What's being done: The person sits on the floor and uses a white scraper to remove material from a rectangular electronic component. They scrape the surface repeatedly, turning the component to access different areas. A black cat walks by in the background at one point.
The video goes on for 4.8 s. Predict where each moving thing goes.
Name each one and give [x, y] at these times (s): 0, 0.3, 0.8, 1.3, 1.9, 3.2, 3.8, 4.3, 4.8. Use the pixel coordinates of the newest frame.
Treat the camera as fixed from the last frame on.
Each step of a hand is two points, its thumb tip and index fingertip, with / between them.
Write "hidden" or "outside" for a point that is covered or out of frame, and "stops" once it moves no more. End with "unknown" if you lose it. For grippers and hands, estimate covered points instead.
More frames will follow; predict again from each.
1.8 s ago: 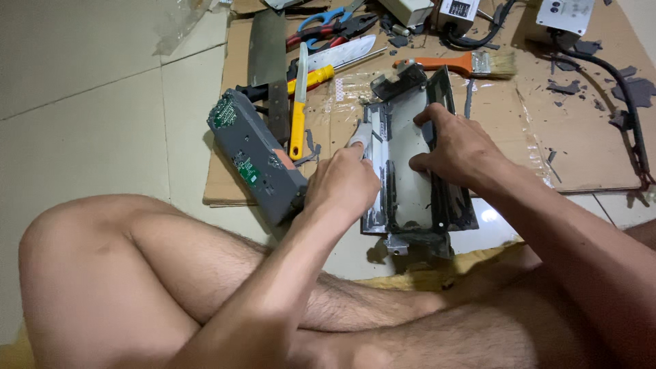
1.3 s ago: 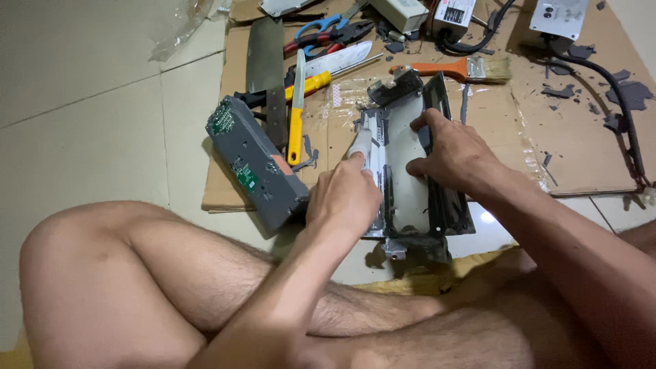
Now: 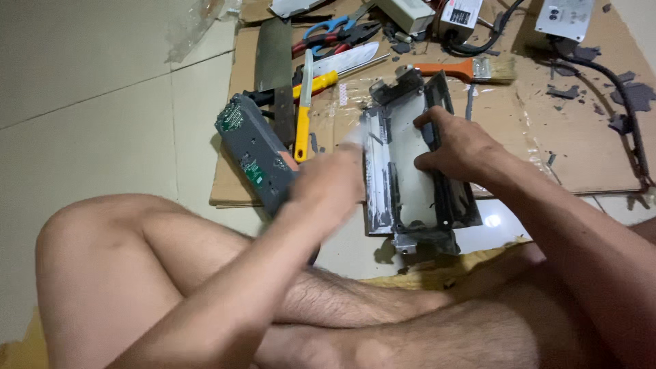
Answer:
white scraper knife: [355, 137] [350, 128] [388, 158] [396, 159] [403, 169] [364, 157] [362, 162] [370, 149] [367, 163]
opened metal casing: [414, 166] [411, 166] [501, 137] [493, 83] [434, 120] [413, 140] [415, 134] [417, 143] [414, 141]
left hand: [350, 183]/[355, 173] [341, 168]/[349, 150] [350, 189]/[366, 198] [380, 191]/[391, 180] [390, 192]/[402, 172] [366, 192]/[367, 179] [364, 200]/[366, 183] [374, 187]/[375, 173] [362, 191]/[363, 176]
right hand: [418, 164]/[421, 124] [413, 140]/[424, 121] [507, 143]/[470, 138] outside/[527, 13] [442, 139]/[444, 139] [431, 131]/[444, 150] [431, 127]/[446, 153] [430, 140]/[443, 159] [426, 133]/[451, 112]

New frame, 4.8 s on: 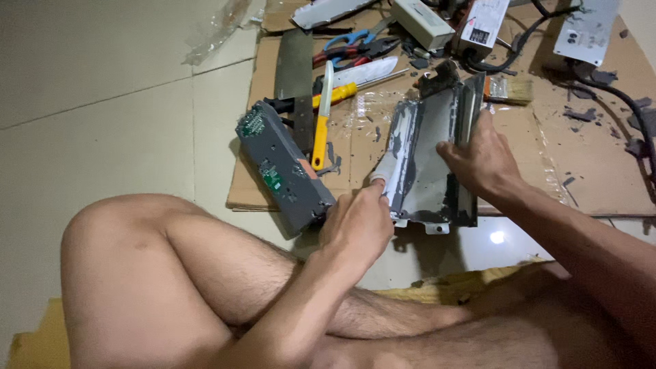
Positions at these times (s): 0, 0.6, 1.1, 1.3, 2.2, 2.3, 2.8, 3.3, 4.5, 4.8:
white scraper knife: [384, 171] [398, 140] [388, 164] [388, 177] [379, 205] [374, 203] [373, 204] [377, 207] [382, 184] [374, 190]
left hand: [379, 198]/[379, 184] [402, 176]/[403, 167] [392, 201]/[390, 187] [393, 205]/[389, 198] [373, 234]/[378, 233] [371, 235]/[375, 231] [370, 239]/[374, 230] [374, 239]/[376, 235] [383, 218]/[382, 204] [375, 226]/[373, 209]

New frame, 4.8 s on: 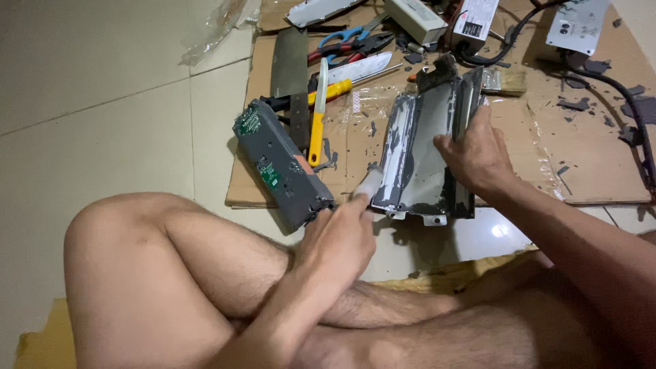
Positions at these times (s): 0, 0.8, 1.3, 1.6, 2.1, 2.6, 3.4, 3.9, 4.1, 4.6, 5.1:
white scraper knife: [368, 187] [359, 181] [369, 194] [367, 189] [368, 189] [371, 181] [283, 135] [262, 155] [271, 153] [273, 152] [267, 155]
opened metal casing: [428, 144] [423, 155] [431, 145] [428, 145] [426, 145] [428, 151] [414, 130] stops
gray potted circuit block with cables: [281, 164] [281, 164] [281, 164] [281, 164] [281, 164] [281, 164] [281, 164] [302, 174] [356, 179] [368, 166] [356, 165]
left hand: [369, 221]/[368, 206] [352, 205]/[357, 197] [360, 223]/[365, 209] [364, 219]/[364, 213] [364, 219]/[367, 204] [366, 208]/[370, 196] [296, 164]/[286, 147] [266, 167]/[262, 155] [276, 167]/[269, 152] [277, 167]/[271, 154] [270, 166]/[263, 154]
right hand: [443, 138]/[466, 124] [438, 146]/[462, 132] [435, 141]/[460, 131] [435, 141]/[460, 133] [435, 143]/[458, 130] [439, 144]/[462, 127] [353, 169]/[368, 155] [314, 173]/[339, 178] [384, 173]/[394, 173] [391, 165]/[398, 124] [375, 189]/[377, 141]

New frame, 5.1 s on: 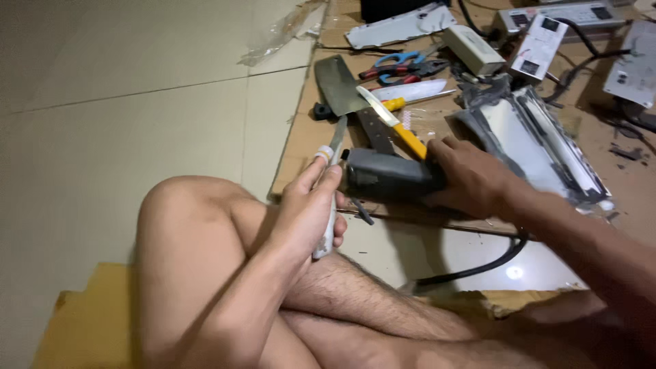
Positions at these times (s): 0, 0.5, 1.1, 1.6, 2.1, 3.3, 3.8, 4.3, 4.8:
white scraper knife: [331, 157] [334, 157] [340, 159] [342, 161] [316, 175] [351, 167] [374, 179] [432, 212] [437, 205]
gray potted circuit block with cables: [410, 178] [433, 187] [457, 186] [446, 175] [419, 181] [433, 182] [446, 188] [457, 186] [456, 182]
left hand: [337, 167]/[324, 156] [341, 171]/[333, 151] [347, 171]/[339, 150] [348, 172]/[336, 157] [317, 159]/[312, 151] [362, 183]/[353, 156] [384, 202]/[366, 173] [416, 223]/[418, 217] [429, 216]/[428, 222]
right hand: [422, 204]/[429, 159] [444, 212]/[454, 179] [467, 176]/[452, 169] [437, 205]/[427, 147] [437, 204]/[400, 170] [462, 175]/[452, 160] [475, 200]/[494, 174] [502, 169]/[497, 184] [488, 168]/[503, 178]

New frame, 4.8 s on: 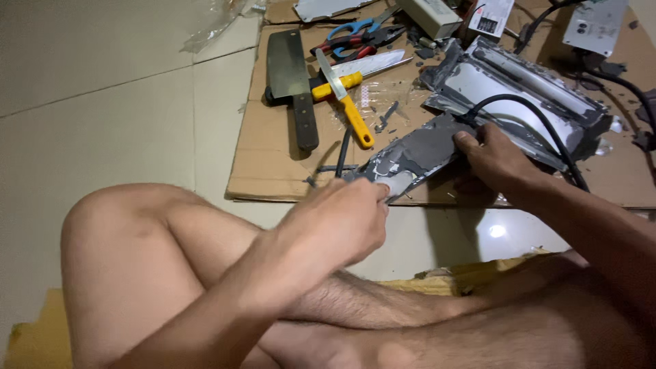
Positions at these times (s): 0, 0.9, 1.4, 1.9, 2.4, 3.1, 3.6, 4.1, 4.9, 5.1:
white scraper knife: [391, 189] [380, 194] [384, 191] [389, 193] [384, 192] [399, 181] [404, 182] [406, 181] [420, 174] [420, 174]
opened metal casing: [515, 98] [515, 98] [515, 98] [515, 98] [515, 98] [515, 98] [515, 92] [532, 79] [536, 96] [536, 96]
left hand: [380, 202]/[384, 207] [372, 213]/[374, 191] [381, 207]/[385, 193] [385, 218]/[387, 203] [375, 216]/[387, 199] [396, 209]/[399, 194] [401, 212]/[398, 196] [404, 216]/[405, 200] [426, 187]/[421, 181] [419, 209]/[420, 195]
right hand: [450, 140]/[468, 147] [462, 132]/[470, 146] [459, 130]/[470, 146] [465, 129]/[474, 147] [435, 179]/[421, 123] [436, 192]/[468, 144] [476, 126]/[487, 129] [518, 119]/[535, 115] [446, 188]/[461, 135] [442, 186]/[462, 137]

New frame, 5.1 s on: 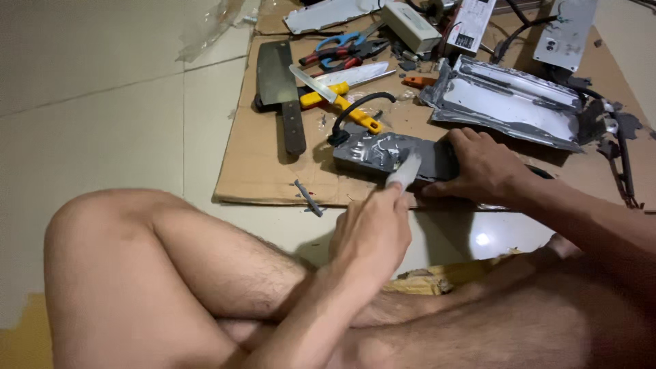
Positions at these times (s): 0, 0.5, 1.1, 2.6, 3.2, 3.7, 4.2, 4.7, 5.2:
white scraper knife: [402, 175] [393, 185] [394, 178] [395, 169] [389, 181] [392, 178] [394, 175] [408, 166] [396, 178]
left hand: [401, 207]/[403, 195] [382, 231]/[388, 210] [396, 218]/[397, 200] [371, 192]/[380, 197] [385, 207]/[386, 199] [393, 206]/[392, 194] [396, 204]/[398, 192] [410, 185]/[412, 179] [398, 210]/[394, 196]
right hand: [425, 189]/[444, 143] [419, 202]/[451, 167] [419, 199]/[448, 159] [420, 210]/[444, 164] [421, 209]/[444, 161] [419, 207]/[444, 163] [421, 210]/[442, 160] [415, 208]/[444, 161] [416, 209]/[446, 168]

